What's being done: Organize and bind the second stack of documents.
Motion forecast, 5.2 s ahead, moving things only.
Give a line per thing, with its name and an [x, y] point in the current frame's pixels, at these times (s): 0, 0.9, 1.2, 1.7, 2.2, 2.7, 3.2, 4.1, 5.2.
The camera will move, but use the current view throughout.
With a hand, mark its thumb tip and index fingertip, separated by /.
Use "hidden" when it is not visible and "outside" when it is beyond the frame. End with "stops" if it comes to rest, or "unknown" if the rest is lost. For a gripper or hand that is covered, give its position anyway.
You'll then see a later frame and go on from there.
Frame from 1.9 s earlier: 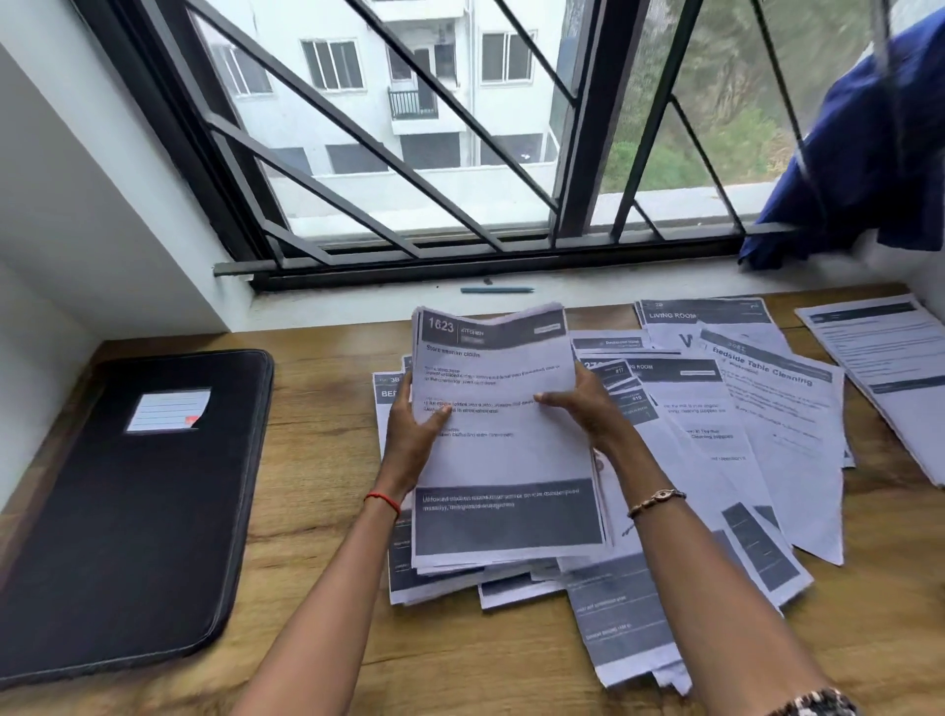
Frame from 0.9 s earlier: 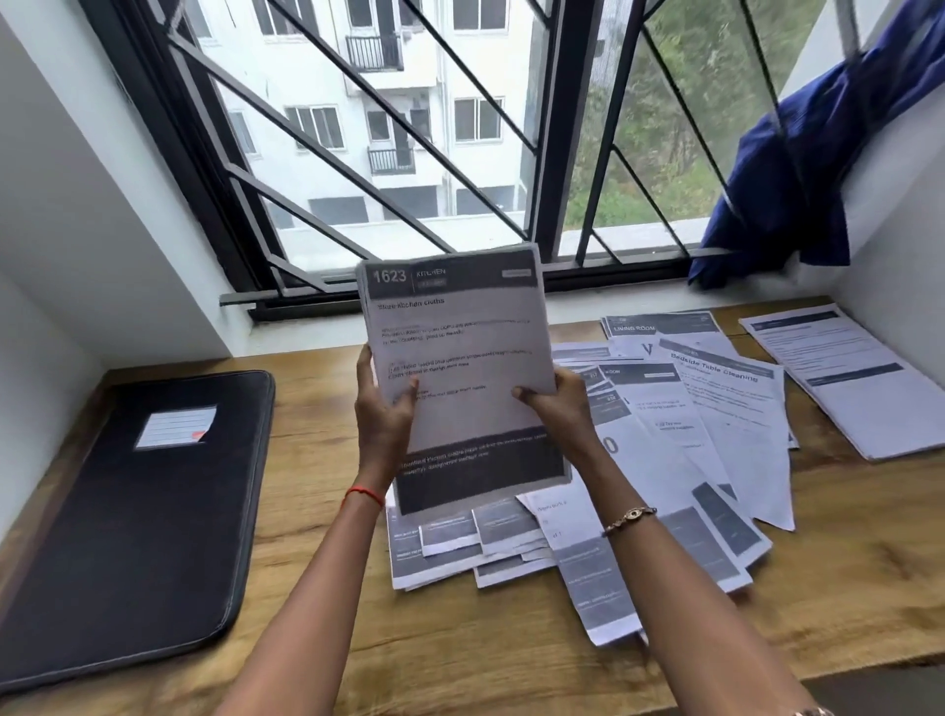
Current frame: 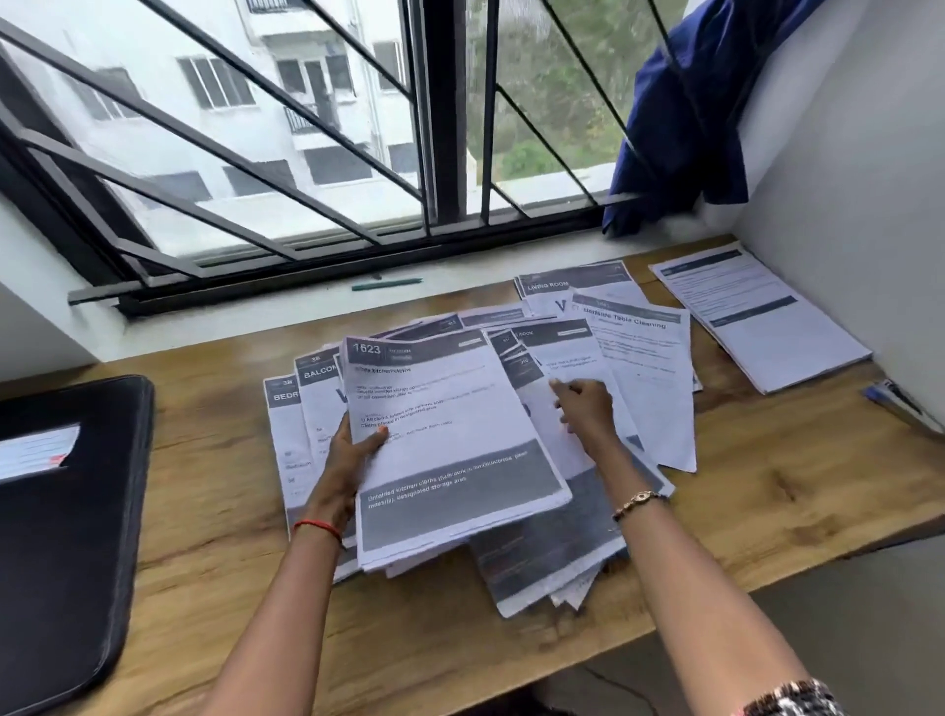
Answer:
stack of printed documents: [447, 440] [466, 451] [476, 447] [485, 448] [480, 464] [486, 458] [458, 460] [474, 453] [471, 462]
printed sheet numbered 2763: [580, 376] [590, 346] [604, 327] [672, 195] [509, 412] [481, 445] [458, 454] [476, 448] hidden
printed sheet numbered 2683: hidden hidden hidden [582, 355] [582, 355] [582, 355] [576, 355] [597, 313] [472, 438]
left hand: [386, 438]/[379, 413] [411, 448]/[394, 424] [423, 446]/[408, 421] [435, 447]/[417, 421] [399, 417]/[436, 416] [434, 457]/[418, 432] [403, 460]/[390, 438] [424, 452]/[409, 433] [403, 417]/[415, 418]
right hand: [551, 383]/[551, 404] [630, 338]/[625, 342] [664, 318]/[662, 317] [741, 224]/[743, 221] [558, 370]/[556, 374] [533, 377]/[529, 382] [587, 366]/[604, 359] [647, 301]/[639, 305] [521, 393]/[520, 384]

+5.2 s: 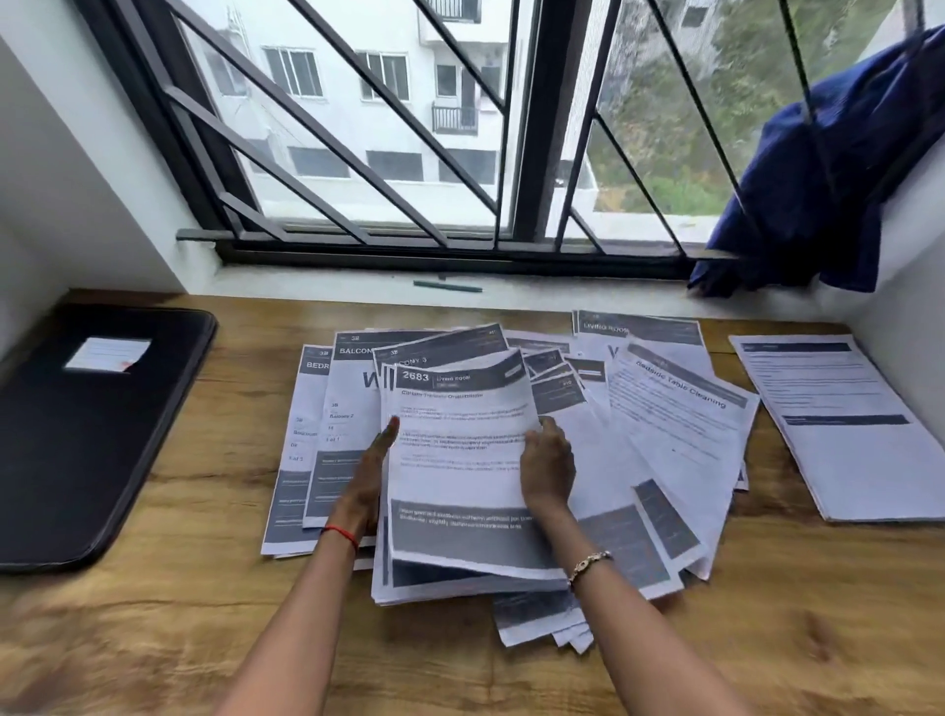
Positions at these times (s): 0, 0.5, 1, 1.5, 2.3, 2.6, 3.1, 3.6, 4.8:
stack of printed documents: [461, 484] [464, 475] [454, 467] [458, 468] [464, 475] [460, 484] [458, 481] [450, 456] [458, 448]
printed sheet numbered 2683: [468, 461] [463, 469] [455, 462] [459, 464] [464, 472] [398, 482] hidden hidden hidden
printed sheet numbered 2933: [594, 390] [594, 390] [594, 384] [601, 368] [609, 240] [504, 431] [458, 480] [450, 454] [459, 445]
left hand: [406, 418]/[422, 423] [426, 468]/[416, 438] [415, 457]/[411, 432] [419, 458]/[414, 431] [423, 443]/[419, 428] [399, 413]/[423, 422] [432, 467]/[420, 440] [421, 444]/[400, 418] [427, 437]/[415, 407]
right hand: [535, 431]/[538, 421] [551, 404]/[556, 408] [593, 391]/[603, 392] [618, 348]/[614, 348] [736, 199]/[724, 205] [588, 349]/[584, 353] [519, 408]/[528, 406] [582, 387]/[597, 382] [589, 360]/[589, 362]

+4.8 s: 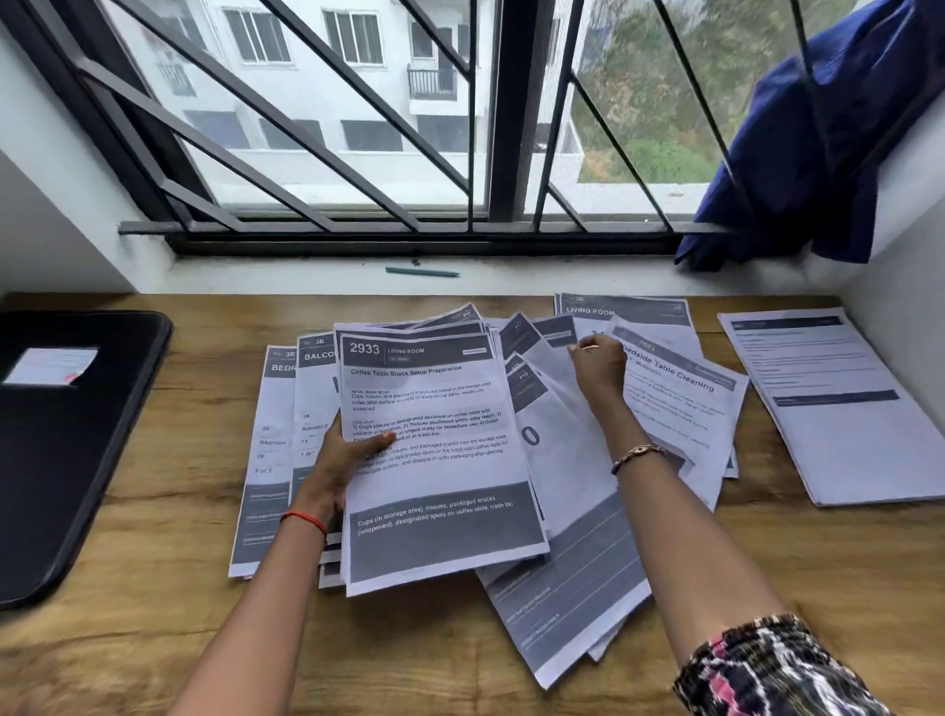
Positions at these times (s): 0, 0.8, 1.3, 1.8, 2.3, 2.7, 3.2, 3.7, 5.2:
stack of printed documents: [436, 452] [438, 462] [429, 480] [442, 473] [417, 366] [417, 354] [415, 336] [399, 346] [398, 483]
printed sheet numbered 2933: [436, 450] [438, 461] [369, 478] hidden hidden hidden hidden hidden hidden
printed sheet numbered 2641: [569, 362] [596, 233] [484, 450] [444, 473] [420, 370] [417, 354] [415, 336] [399, 346] [398, 483]
left hand: [401, 444]/[389, 410] [405, 456]/[390, 419] [363, 408]/[373, 403] [392, 462]/[381, 423] [363, 359]/[348, 335] [365, 358]/[341, 336] [359, 352]/[355, 342] [344, 364]/[348, 355] [331, 412]/[310, 378]
right hand: [572, 349]/[573, 351] [676, 134]/[671, 135] [553, 336]/[553, 338] [472, 386]/[502, 374] [468, 329]/[482, 311] [462, 358]/[474, 337] [464, 350]/[475, 335] [445, 370]/[454, 353] [443, 427]/[477, 388]

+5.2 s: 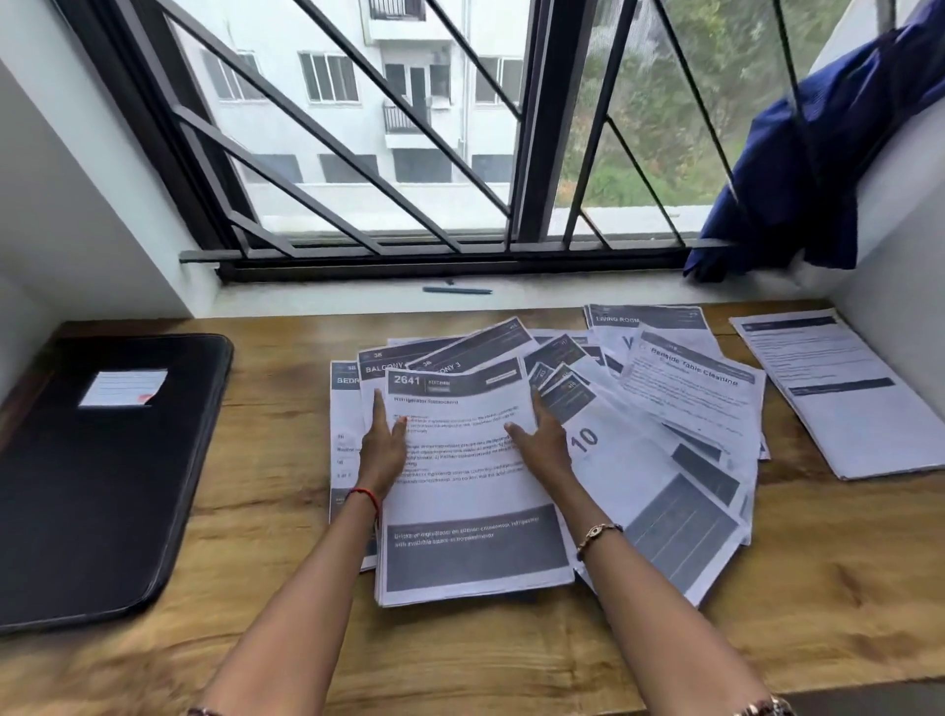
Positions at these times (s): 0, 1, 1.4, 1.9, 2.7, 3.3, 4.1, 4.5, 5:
stack of printed documents: [468, 480] [465, 485] [465, 488] [466, 483] [599, 481] [688, 489] [777, 496] [782, 502] [765, 491]
printed sheet numbered 2641: [468, 480] [465, 485] [465, 488] [466, 483] [599, 481] [688, 489] [777, 496] [782, 502] [765, 491]
blue and silver stapler: hidden hidden hidden hidden outside outside outside outside [839, 341]
left hand: [403, 417]/[377, 387] [396, 421]/[375, 394] [386, 422]/[379, 401] [389, 421]/[386, 412] [521, 409]/[536, 416] [625, 405]/[631, 401] [706, 421]/[701, 415] [709, 432]/[706, 422] [699, 414]/[705, 404]
right hand: [507, 425]/[532, 390] [517, 420]/[532, 394] [517, 423]/[530, 397] [517, 423]/[525, 397] [653, 427]/[668, 403] [761, 460]/[775, 438] outside outside [792, 357]/[764, 343]

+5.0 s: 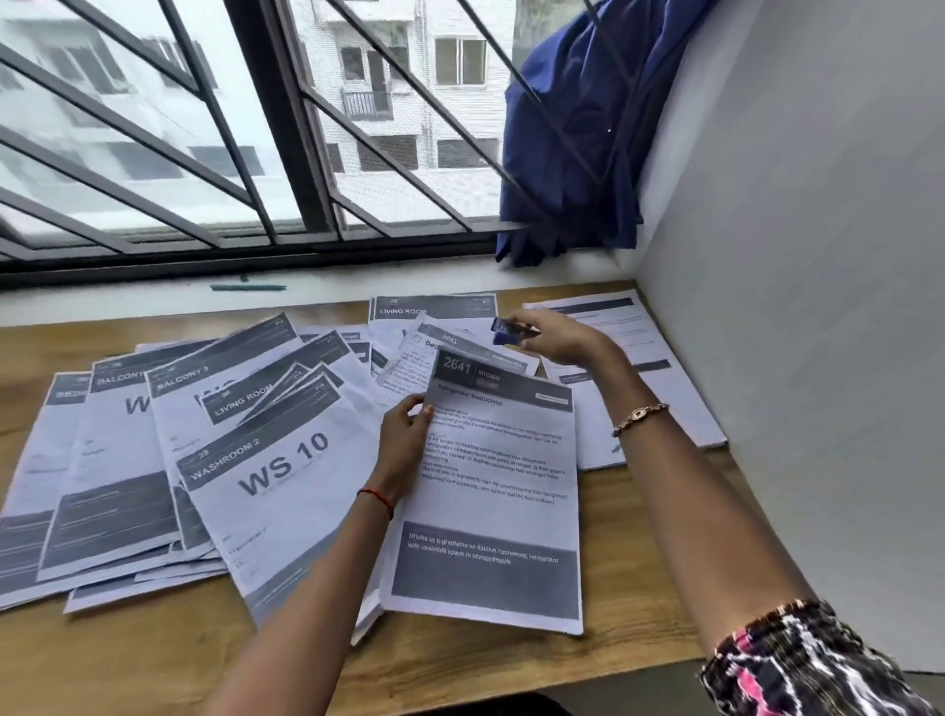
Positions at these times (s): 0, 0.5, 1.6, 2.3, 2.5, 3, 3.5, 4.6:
blue and silver stapler: [512, 329] [451, 331] [451, 348] [458, 344] [451, 344] [452, 352] [436, 359] [449, 347]
left hand: [430, 410]/[440, 399] [419, 408]/[425, 392] [424, 397]/[437, 393] [429, 388]/[442, 390] [429, 387]/[444, 387] [429, 386]/[442, 388] [430, 389]/[444, 396] [428, 392]/[428, 382]
right hand: [522, 346]/[503, 332] [446, 354]/[451, 361] [457, 380]/[465, 374] [483, 358]/[451, 353] [468, 351]/[445, 346] [466, 363]/[446, 357] [454, 389]/[456, 375] [453, 374]/[457, 377]

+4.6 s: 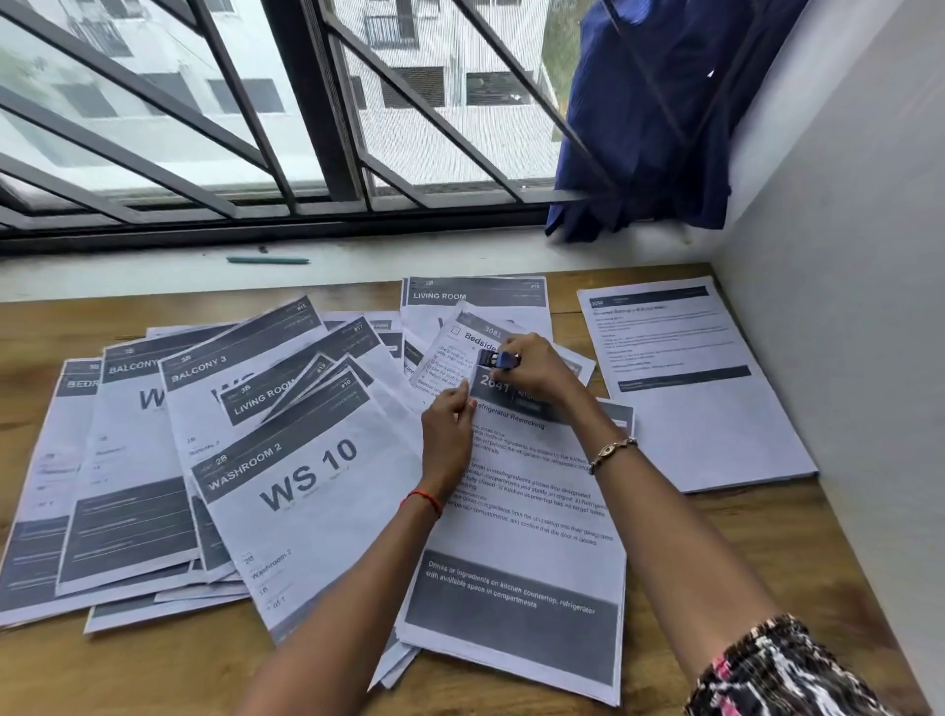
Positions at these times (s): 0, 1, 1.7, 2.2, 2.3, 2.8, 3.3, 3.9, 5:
right hand: [498, 379]/[503, 384] [494, 383]/[503, 379] [492, 380]/[494, 376] [501, 380]/[495, 379] [501, 380]/[496, 381] [502, 346]/[502, 351] [497, 378]/[490, 358] [500, 375]/[491, 346] [486, 397]/[482, 377]

